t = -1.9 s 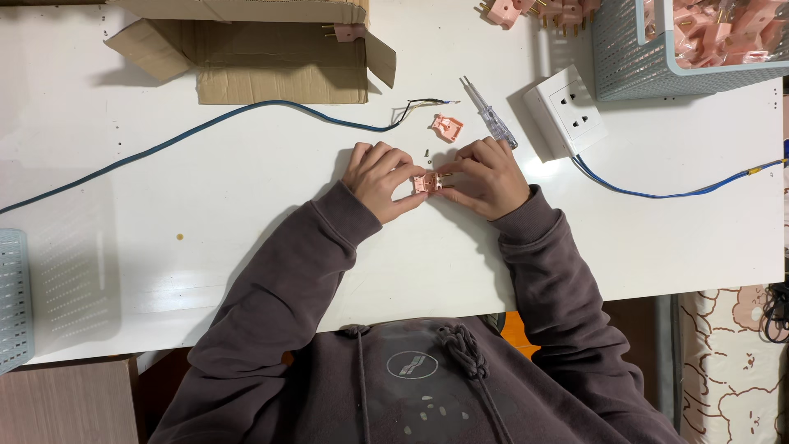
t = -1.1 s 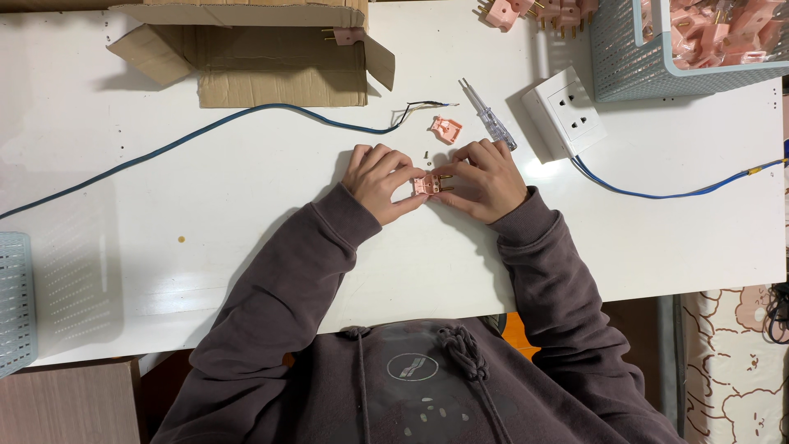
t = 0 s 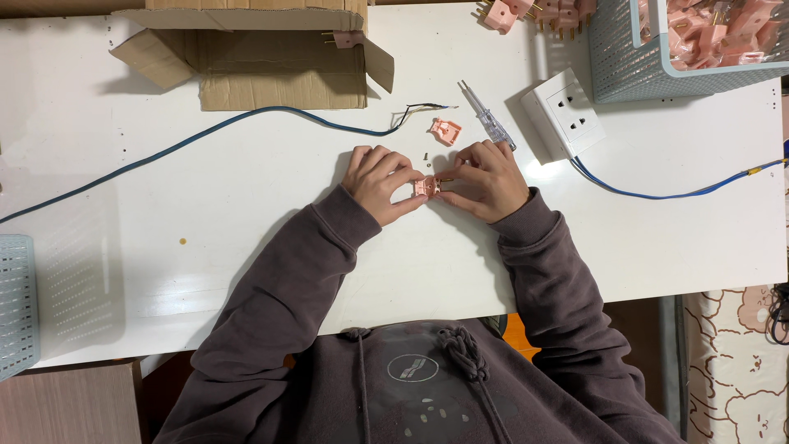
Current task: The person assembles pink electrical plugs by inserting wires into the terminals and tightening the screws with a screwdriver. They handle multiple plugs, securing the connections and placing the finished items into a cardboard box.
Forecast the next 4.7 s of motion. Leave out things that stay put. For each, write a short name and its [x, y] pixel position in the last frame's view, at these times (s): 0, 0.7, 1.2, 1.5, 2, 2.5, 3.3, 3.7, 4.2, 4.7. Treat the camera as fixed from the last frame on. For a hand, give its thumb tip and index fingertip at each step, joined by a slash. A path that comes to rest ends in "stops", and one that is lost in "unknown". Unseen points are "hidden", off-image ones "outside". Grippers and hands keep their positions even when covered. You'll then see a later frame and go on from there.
clear-handled screwdriver: [488, 120] [488, 120] [504, 121] [497, 159] [472, 175] [472, 174] [472, 175] [456, 185] stops
left hand: [428, 194]/[419, 181] [427, 196]/[418, 180] [436, 199]/[429, 167] [438, 194]/[430, 178] stops
right hand: [436, 197]/[441, 177] [478, 145]/[487, 121] [506, 128]/[518, 118] [512, 158]/[512, 143] [475, 179]/[478, 166] [479, 179]/[472, 161] [482, 178]/[467, 159] [464, 189]/[462, 173] [471, 193]/[457, 175] [478, 190]/[456, 178]

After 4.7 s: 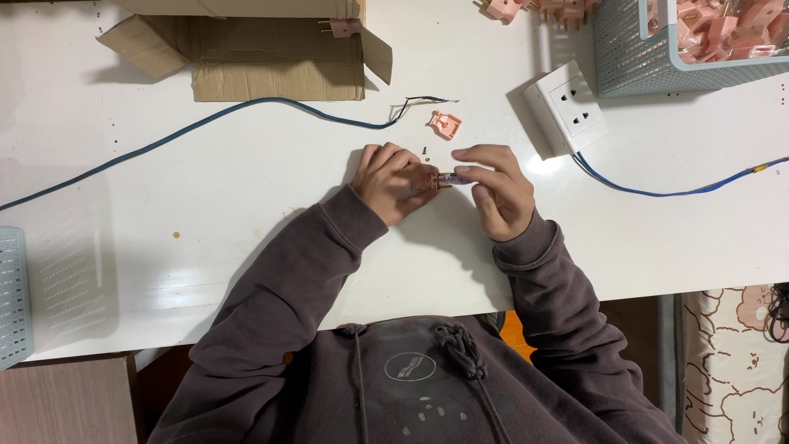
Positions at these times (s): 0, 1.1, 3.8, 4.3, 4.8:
clear-handled screwdriver: [454, 179] [452, 182] [506, 127] stops
left hand: [440, 193]/[434, 174] [440, 192]/[434, 174] [409, 147]/[402, 144] [433, 207]/[423, 179] [428, 195]/[420, 181]
right hand: [478, 187]/[456, 174] [461, 186]/[458, 175] unknown

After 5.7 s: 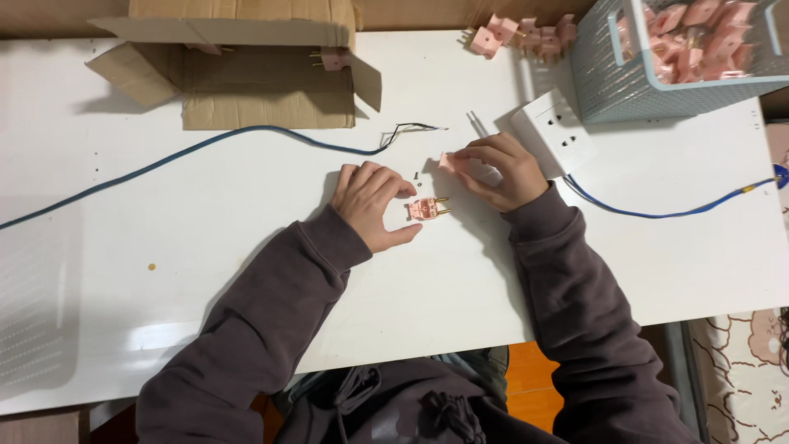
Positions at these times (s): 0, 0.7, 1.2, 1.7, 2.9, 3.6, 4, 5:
pink plug cover: [451, 162] [419, 209] [423, 210] [422, 211] [416, 215] [415, 218] [418, 216] [421, 214]
right hand: [455, 175]/[457, 159] [431, 219]/[426, 203] [439, 188]/[439, 180] [425, 188]/[428, 182] [422, 219]/[428, 211] [432, 223]/[422, 219] [444, 215]/[432, 212] [422, 173]/[426, 171]

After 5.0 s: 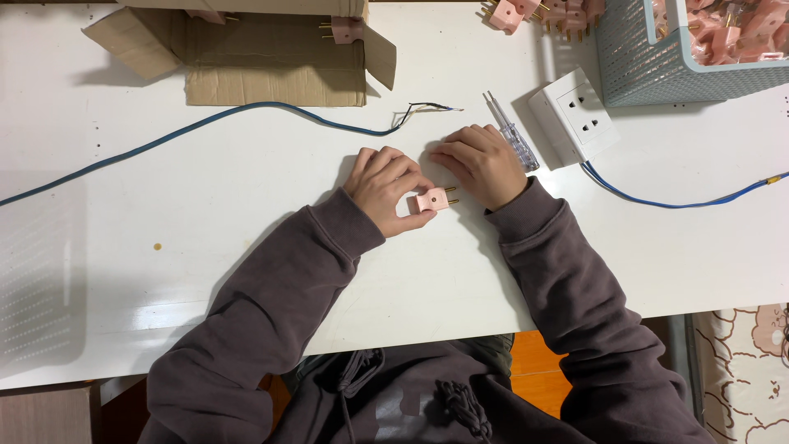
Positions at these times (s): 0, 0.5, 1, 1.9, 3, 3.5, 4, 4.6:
pink plug body with brass prongs: [430, 201] [425, 201] [426, 201] [442, 191] [431, 169] [436, 169] [410, 151] [396, 140]
pink plug cover: [432, 199] [425, 199] [426, 200] [442, 194] [433, 171] [438, 170] [411, 151] [397, 140]
clear-handled screwdriver: [513, 134] [513, 134] [513, 134] [513, 134] [513, 134] [513, 134] [510, 130] [466, 177]
small dark screw: [429, 154] hidden hidden [464, 163] hidden hidden hidden hidden
left hand: [432, 209]/[425, 191] [433, 211]/[424, 190] [433, 210]/[424, 191] [441, 202]/[442, 193] [430, 171]/[433, 171] [435, 178]/[435, 172] [402, 157]/[409, 148] [390, 145]/[389, 136]
right hand: [434, 156]/[439, 154] [434, 198]/[437, 194] [438, 197]/[443, 189] [469, 161]/[471, 157] [439, 177]/[449, 172] [443, 172]/[462, 163] [508, 144]/[525, 136] [459, 175]/[460, 168]

